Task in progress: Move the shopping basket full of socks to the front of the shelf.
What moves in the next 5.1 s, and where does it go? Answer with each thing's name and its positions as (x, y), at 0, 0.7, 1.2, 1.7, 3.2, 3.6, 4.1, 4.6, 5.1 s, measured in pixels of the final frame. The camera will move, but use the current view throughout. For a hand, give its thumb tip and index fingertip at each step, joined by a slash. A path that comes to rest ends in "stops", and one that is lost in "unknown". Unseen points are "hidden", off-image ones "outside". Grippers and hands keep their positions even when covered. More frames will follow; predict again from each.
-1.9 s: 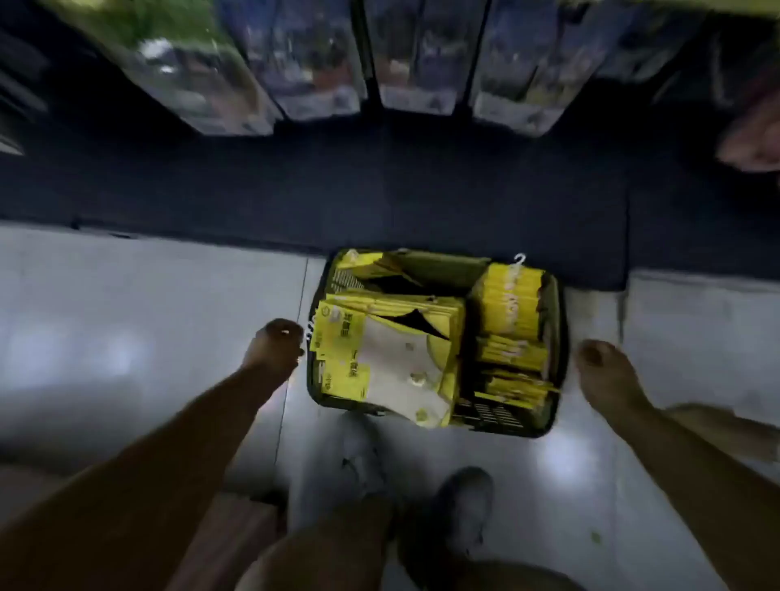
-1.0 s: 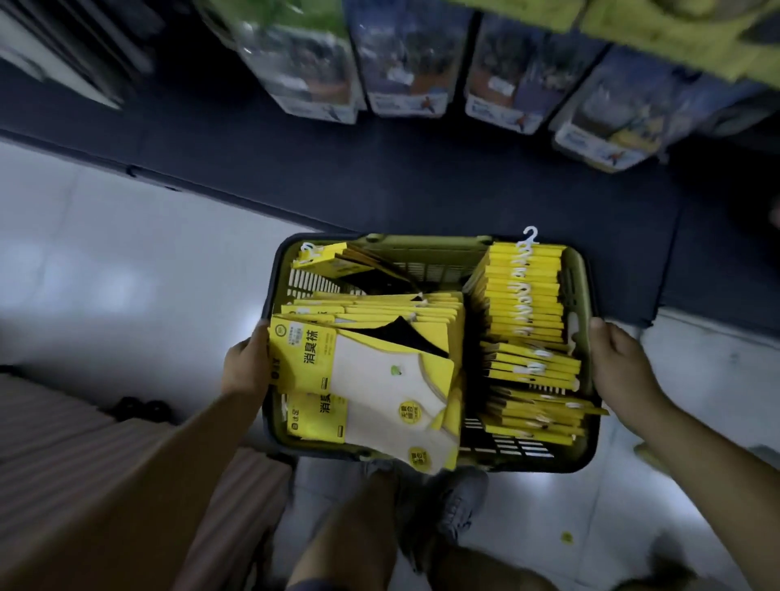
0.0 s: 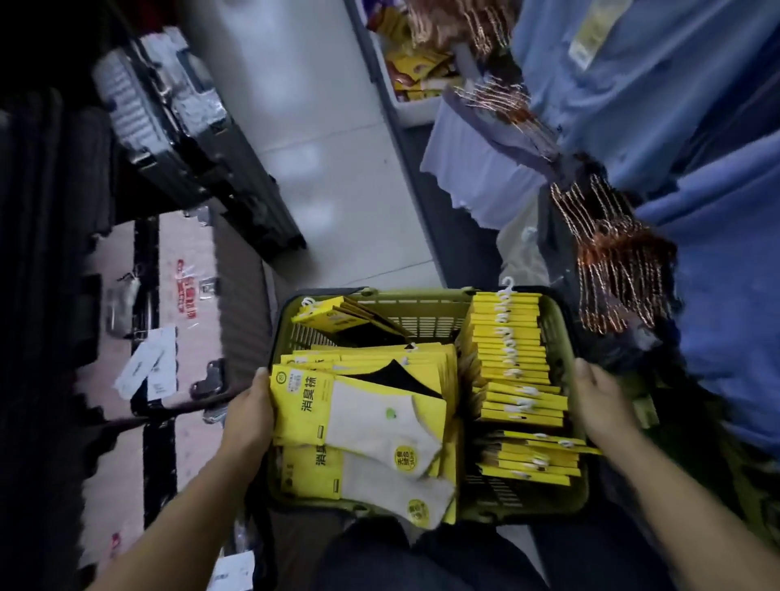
green shopping basket: (424, 405) (344, 153) (321, 23) outside outside outside outside outside outside
bunch of yellow sock packs: (360, 417) (300, 174) (285, 44) outside outside outside outside outside outside
left hand: (258, 366)/(285, 391) (217, 165)/(242, 182) (210, 39)/(235, 65) outside outside outside outside outside outside
right hand: (576, 360)/(562, 370) (448, 91)/(451, 120) outside outside outside outside outside outside outside

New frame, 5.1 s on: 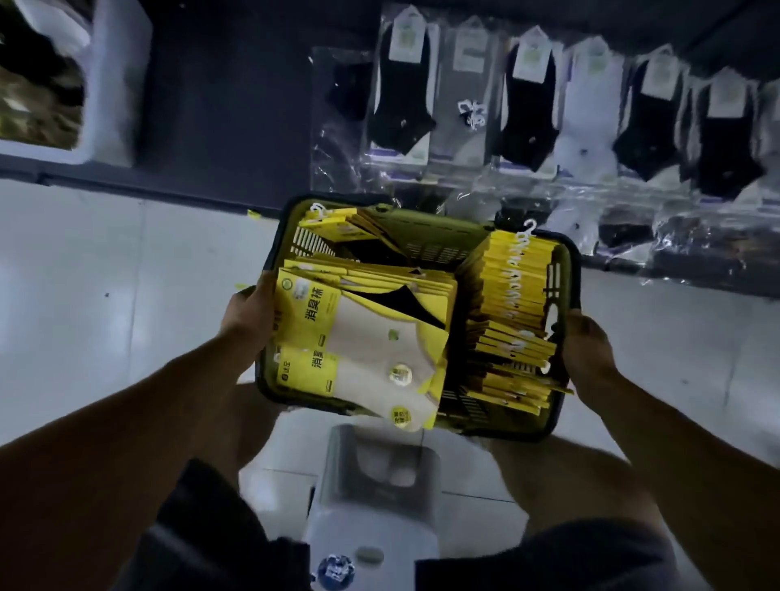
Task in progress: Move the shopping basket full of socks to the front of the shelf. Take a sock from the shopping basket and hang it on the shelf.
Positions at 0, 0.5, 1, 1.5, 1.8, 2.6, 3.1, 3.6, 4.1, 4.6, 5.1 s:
bunch of yellow sock packs: (360, 329) (365, 321) (369, 315) (358, 326) (363, 333) (366, 275) (295, 277) (309, 275) (324, 278) (311, 283) (312, 284)
grey socks on yellow card: hidden hidden hidden hidden hidden hidden (378, 308) (406, 262) (327, 285) (313, 289) (315, 287)
white socks on yellow card: hidden hidden hidden hidden hidden hidden hidden (359, 324) (359, 324) (369, 312) (391, 279)
left hand: (265, 270)/(282, 304) (290, 271)/(302, 293) (289, 268)/(302, 281) (301, 262)/(297, 259) (306, 283)/(301, 272) (327, 266)/(327, 266) (288, 264)/(286, 252) (301, 263)/(294, 245) (325, 261)/(321, 248) (312, 263)/(307, 248) (307, 260)/(306, 248)
right hand: (576, 311)/(554, 334) (529, 298)/(514, 314) (537, 275)/(531, 288) (364, 319)/(374, 284) (351, 332)/(368, 292) (374, 272)/(378, 258) (362, 295)/(368, 272) (401, 242)/(398, 241) (364, 269)/(368, 265) (370, 293)/(375, 274) (416, 251)/(412, 255)

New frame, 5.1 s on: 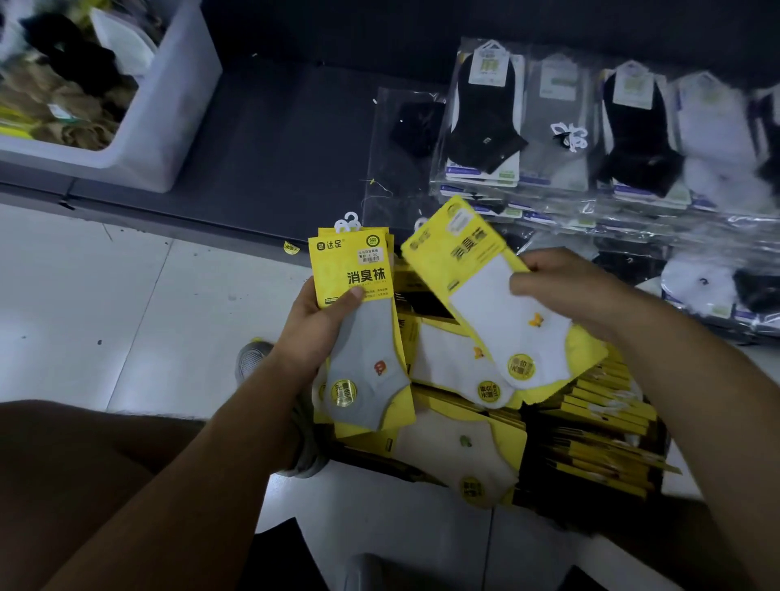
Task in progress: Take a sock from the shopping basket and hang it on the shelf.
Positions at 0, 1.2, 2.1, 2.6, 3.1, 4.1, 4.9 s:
bunch of yellow sock packs: (358, 327) (343, 334) (358, 321) (359, 321) (348, 325) (361, 322) (395, 270)
grey socks on yellow card: (362, 331) (315, 374) (331, 368) (320, 378) (307, 377) (329, 378) (357, 342)
white socks on yellow card: (502, 302) (355, 326) (370, 309) hidden hidden hidden hidden
white socks on yellow card: (448, 363) (449, 360) (481, 268) (374, 309) (363, 315) (379, 318) hidden
white socks on yellow card: hidden hidden (460, 363) (460, 363) (454, 360) (460, 283) (481, 277)
left hand: (357, 291)/(354, 280) (350, 299)/(346, 280) (356, 276)/(357, 263) (363, 285)/(363, 268) (350, 288)/(350, 271) (364, 275)/(362, 261) (427, 218)/(404, 196)
right hand: (510, 285)/(505, 291) (446, 340)/(450, 312) (496, 271)/(491, 256) (446, 304)/(442, 299) (443, 346)/(446, 324) (469, 282)/(468, 272) (469, 234)/(468, 230)

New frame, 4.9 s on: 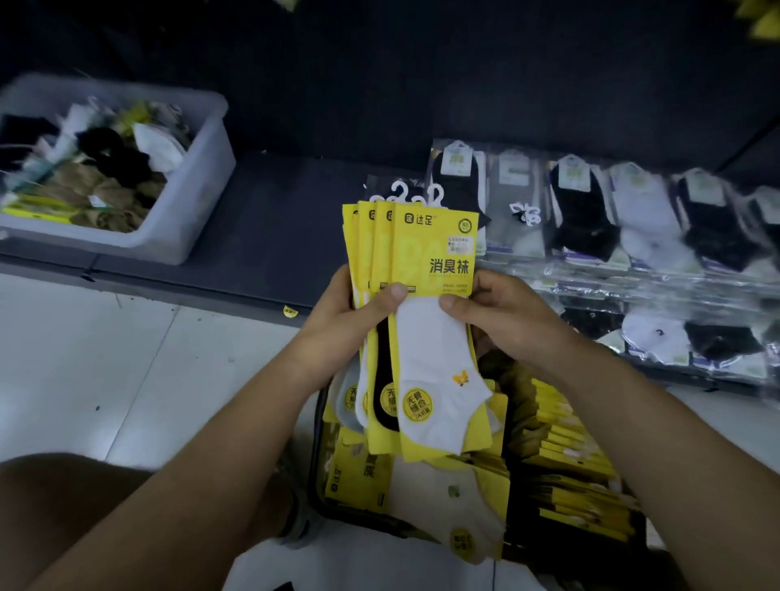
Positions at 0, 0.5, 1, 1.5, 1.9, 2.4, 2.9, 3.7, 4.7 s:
bunch of yellow sock packs: (380, 327) (361, 171) (247, 49) (268, 43) (264, 15) (264, 16) (251, 5) (192, 11) (197, 10)
black socks on yellow card: (385, 353) (380, 212) (316, 68) (328, 65) (321, 32) (372, 36) (358, 38) outside outside
left hand: (404, 284)/(387, 266) (403, 70)/(367, 46) outside outside outside outside outside outside outside
right hand: (440, 296)/(440, 292) (485, 76)/(488, 93) outside outside outside outside outside outside outside

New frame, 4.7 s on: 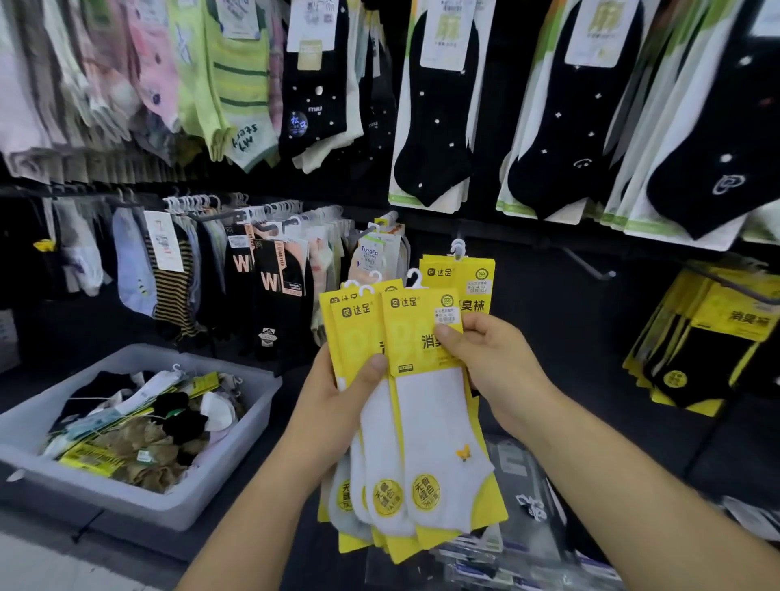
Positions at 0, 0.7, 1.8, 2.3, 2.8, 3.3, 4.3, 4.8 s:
bunch of yellow sock packs: (368, 412) (369, 408) (372, 420) (366, 416) (355, 414) (380, 418) (364, 428) (354, 425)
white socks on yellow card: hidden hidden hidden hidden (367, 408) (392, 410) (419, 430) (411, 427)
white socks on yellow card: (439, 408) (469, 356) (454, 271) (454, 271) hidden hidden hidden hidden
white socks on yellow card: (375, 420) (385, 412) (428, 424) (421, 421) (446, 333) (451, 288) stops
left hand: (386, 352)/(374, 335) (366, 352)/(357, 332) (410, 378)/(376, 341) (400, 380)/(372, 341) (369, 369)/(348, 343) (395, 371)/(369, 340) (406, 384)/(381, 346) (400, 384)/(371, 349)
right hand: (437, 328)/(432, 327) (486, 289)/(480, 292) (448, 307)/(457, 302) (442, 290)/(445, 299) (464, 244)/(458, 255) (404, 320)/(431, 337) (433, 304)/(437, 312) (443, 295)/(441, 305)

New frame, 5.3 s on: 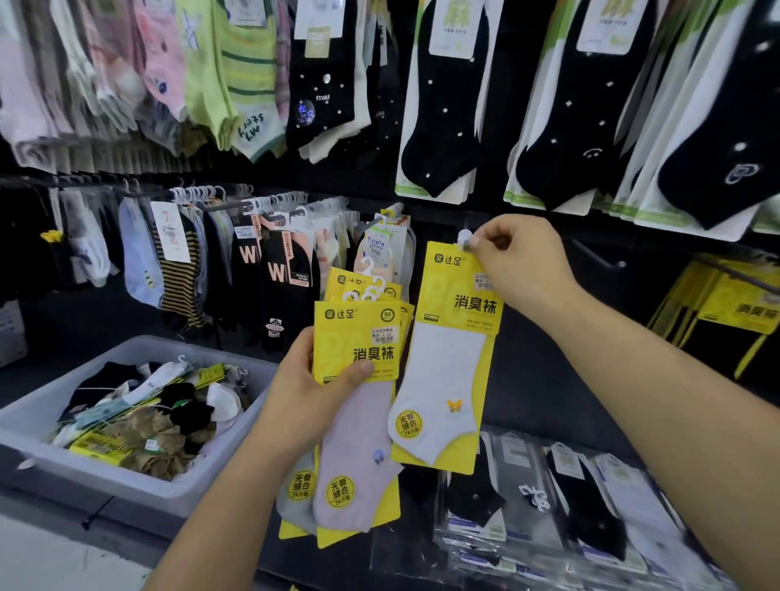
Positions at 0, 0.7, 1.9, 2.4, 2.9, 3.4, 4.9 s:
bunch of yellow sock packs: (347, 408) (377, 409) (370, 398) (361, 392) (384, 396) (375, 397) (381, 394)
grey socks on yellow card: (300, 481) (332, 482) (366, 417) (361, 405) (387, 409) (411, 413) (455, 352)
white socks on yellow card: (448, 356) (463, 297) hidden hidden hidden hidden hidden
lilac socks on yellow card: (357, 420) (387, 421) (440, 376) (449, 332) (463, 283) (463, 283) hidden
left hand: (364, 366)/(348, 339) (390, 363)/(369, 332) (396, 367)/(370, 331) (373, 354)/(351, 328) (400, 357)/(373, 327) (392, 357)/(374, 331) (389, 343)/(372, 320)
right hand: (472, 235)/(467, 248) (401, 318)/(432, 335) (479, 255)/(472, 264) (481, 244)/(467, 240) (400, 321)/(432, 334) (441, 317)/(449, 306) (420, 291)/(449, 300)

